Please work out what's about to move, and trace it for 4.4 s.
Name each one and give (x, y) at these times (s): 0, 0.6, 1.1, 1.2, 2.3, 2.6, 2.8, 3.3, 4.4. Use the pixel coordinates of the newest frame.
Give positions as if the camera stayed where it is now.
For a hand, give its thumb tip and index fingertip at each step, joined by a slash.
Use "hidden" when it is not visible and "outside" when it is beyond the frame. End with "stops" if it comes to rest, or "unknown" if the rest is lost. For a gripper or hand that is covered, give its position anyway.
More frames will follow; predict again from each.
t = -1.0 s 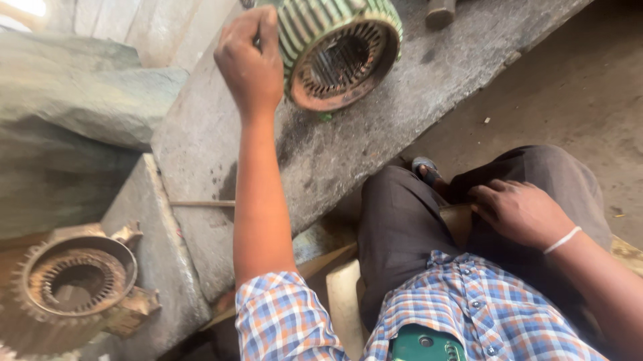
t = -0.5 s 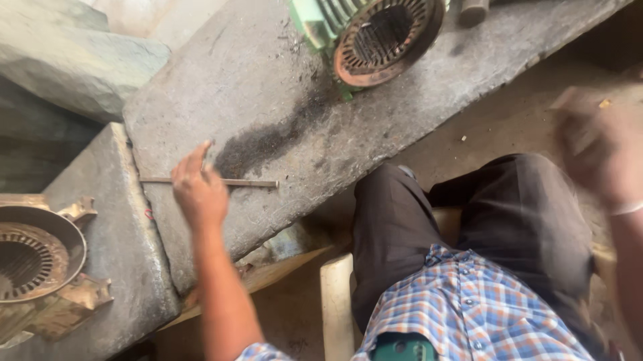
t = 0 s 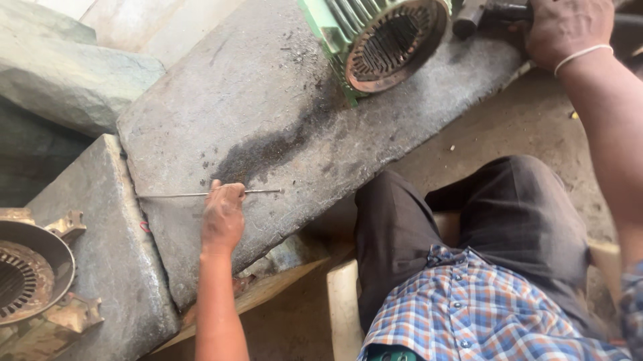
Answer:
long flat metal rod: (209, 194) (534, 252) (483, 141) (465, 114) (441, 115) (439, 113) (440, 107) (427, 101) (429, 93)
steel hammer with dark handle: (507, 12) (589, 160) (549, 168) (547, 171) (595, 313) (610, 317) (530, 243) (530, 235) (623, 301)
left hand: (241, 191)/(243, 190) (633, 341)/outside (558, 173)/(498, 161) (536, 139)/(479, 144) (500, 115)/(470, 136) (491, 106)/(466, 132) (494, 99)/(468, 126) (474, 92)/(456, 120) (469, 72)/(454, 103)
right hand: (509, 26)/(531, 8) (594, 153)/(569, 174) (543, 145)/(522, 159) (540, 153)/(524, 170) (551, 273)/(542, 249) (542, 282)/(554, 262) (500, 244)/(516, 220) (510, 230)/(517, 222) (555, 291)/(559, 258)

